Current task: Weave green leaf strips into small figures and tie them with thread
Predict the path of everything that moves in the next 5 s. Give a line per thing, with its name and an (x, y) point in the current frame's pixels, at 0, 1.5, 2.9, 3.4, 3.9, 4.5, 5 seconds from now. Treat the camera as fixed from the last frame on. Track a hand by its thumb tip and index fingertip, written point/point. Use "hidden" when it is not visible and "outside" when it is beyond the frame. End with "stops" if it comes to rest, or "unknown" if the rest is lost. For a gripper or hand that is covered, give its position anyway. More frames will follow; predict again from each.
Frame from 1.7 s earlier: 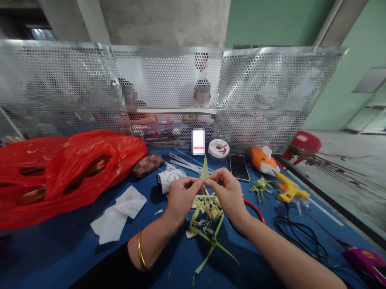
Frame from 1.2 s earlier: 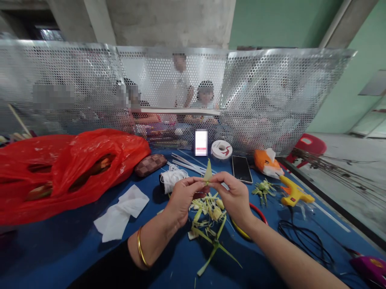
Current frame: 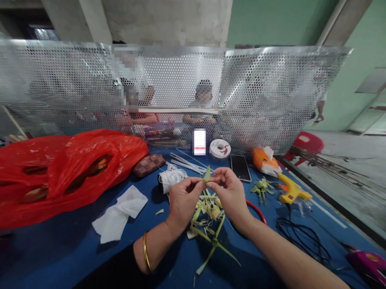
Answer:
small green leaf piece: (207, 177) (204, 176) (207, 184) (207, 184) (204, 186) (204, 178) (202, 182)
right hand: (208, 182)/(214, 175) (208, 184)/(205, 187) (210, 182)/(210, 185) (211, 182)/(211, 187) (208, 185)/(204, 188) (210, 181)/(210, 184) (207, 184)/(206, 188)

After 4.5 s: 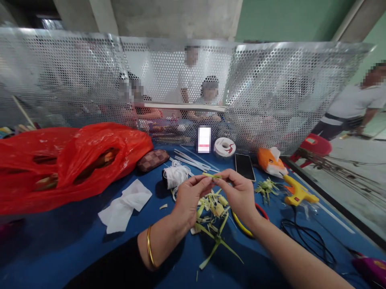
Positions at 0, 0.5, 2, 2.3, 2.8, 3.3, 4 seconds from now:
small green leaf piece: (210, 176) (208, 179) (207, 181) (207, 180) (208, 178) (199, 179) (191, 190)
red and yellow handled scissors: (247, 215) (247, 215) (247, 215) (247, 215) (247, 215) (241, 205) (245, 209)
left hand: (214, 179)/(210, 180) (211, 179)/(207, 180) (212, 185)/(211, 179) (210, 183)/(210, 178) (206, 182)/(202, 176) (195, 181)/(190, 178) (189, 198)/(185, 193)
right hand: (216, 179)/(216, 182) (213, 182)/(211, 186) (212, 184)/(210, 190) (213, 181)/(211, 185) (214, 177)/(213, 182) (248, 215)/(245, 207) (243, 222)/(236, 194)

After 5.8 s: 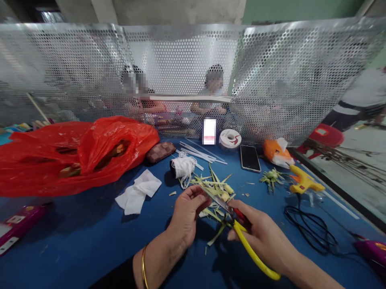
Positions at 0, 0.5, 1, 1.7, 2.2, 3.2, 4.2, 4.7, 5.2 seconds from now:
red and yellow handled scissors: (236, 221) (235, 218) (246, 194) (252, 201) (252, 201) (252, 201) (244, 196) (245, 190) (234, 203)
left hand: (210, 194)/(204, 190) (210, 194)/(204, 189) (209, 192)/(203, 189) (208, 196)/(203, 193) (210, 196)/(207, 195) (215, 197)/(213, 194) (209, 190)/(208, 194) (208, 190)/(209, 190) (204, 188)/(206, 188)
right hand: (229, 229)/(228, 218) (226, 228)/(226, 217) (247, 197)/(246, 187) (204, 197)/(208, 194) (213, 198)/(213, 197) (214, 197)/(215, 199) (254, 206)/(251, 197) (261, 198)/(248, 179) (233, 220)/(225, 195)

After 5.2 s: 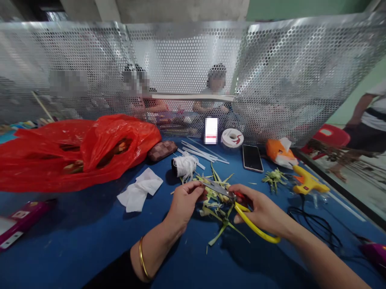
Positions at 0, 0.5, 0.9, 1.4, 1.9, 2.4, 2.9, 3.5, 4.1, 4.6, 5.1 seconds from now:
small green leaf piece: (205, 188) (207, 192) (207, 191) (207, 192) (208, 192) (207, 194) (213, 198) (230, 194) (227, 190) (235, 187) (233, 193)
red and yellow handled scissors: (236, 202) (234, 205) (235, 205) (235, 204) (236, 205) (242, 189) (248, 187) stops
woven leaf figure with long strips: (226, 222) (226, 222) (226, 222) (226, 222) (226, 222) (226, 222) (226, 222) (226, 222) (228, 217) (218, 195) (224, 201)
left hand: (206, 187)/(208, 187) (208, 190)/(210, 192) (207, 191)/(209, 192) (206, 192)/(209, 192) (210, 191)/(211, 194) (210, 186)/(209, 189) (217, 192)/(217, 195) (220, 200)/(219, 195) (227, 220)/(227, 221) (216, 195)/(214, 192) (222, 202)/(222, 197)
right hand: (235, 219)/(227, 195) (229, 219)/(223, 197) (229, 217)/(222, 197) (231, 216)/(223, 197) (232, 215)/(225, 196) (246, 194)/(245, 184) (216, 207)/(215, 200) (233, 192)/(236, 190) (228, 192)/(230, 192) (236, 191)/(238, 192) (233, 195)/(233, 196)

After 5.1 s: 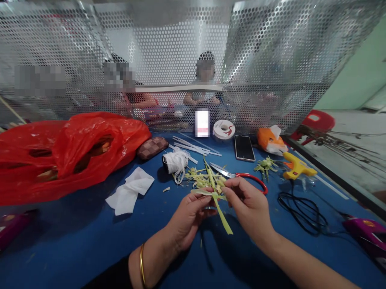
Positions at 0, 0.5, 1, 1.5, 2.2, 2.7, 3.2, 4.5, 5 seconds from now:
small green leaf piece: (224, 185) (220, 190) (216, 194) hidden hidden hidden hidden hidden hidden
left hand: (213, 197)/(213, 191) (216, 195)/(218, 193) (218, 198)/(221, 198) (216, 197)/(218, 198) (215, 193)/(214, 200) (218, 199)/(217, 200) (217, 200)/(218, 198) (216, 198)/(215, 196) (213, 194)/(209, 195)
right hand: (224, 188)/(224, 189) (225, 190)/(221, 191) (223, 195)/(216, 195) (221, 197)/(214, 197) (216, 201)/(213, 200) (220, 195)/(220, 204) (216, 196)/(220, 196) (217, 193)/(218, 197) (216, 198)/(217, 198)

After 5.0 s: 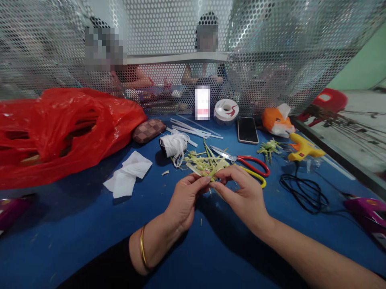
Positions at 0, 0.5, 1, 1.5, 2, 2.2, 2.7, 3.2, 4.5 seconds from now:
woven leaf figure with long strips: (210, 177) (210, 177) (211, 180) (212, 180) (216, 182) (215, 182) (217, 184) (214, 186) (134, 150)
spool of white thread: (174, 144) (174, 144) (174, 144) (174, 144) (174, 144) (174, 144) (174, 144) (174, 144) (163, 147)
left hand: (213, 177)/(209, 178) (213, 177)/(210, 177) (215, 179)/(211, 176) (214, 180)/(209, 173) (217, 181)/(215, 180) (217, 183)/(214, 182) (220, 184)/(218, 184) (218, 188)/(219, 186) (135, 147)/(137, 149)
right hand: (216, 181)/(217, 181) (217, 180)/(215, 183) (214, 179)/(214, 184) (214, 182)/(213, 177) (219, 176)/(220, 183) (219, 177)/(219, 183) (217, 180)/(219, 185) (215, 180)/(218, 186) (170, 158)/(159, 142)

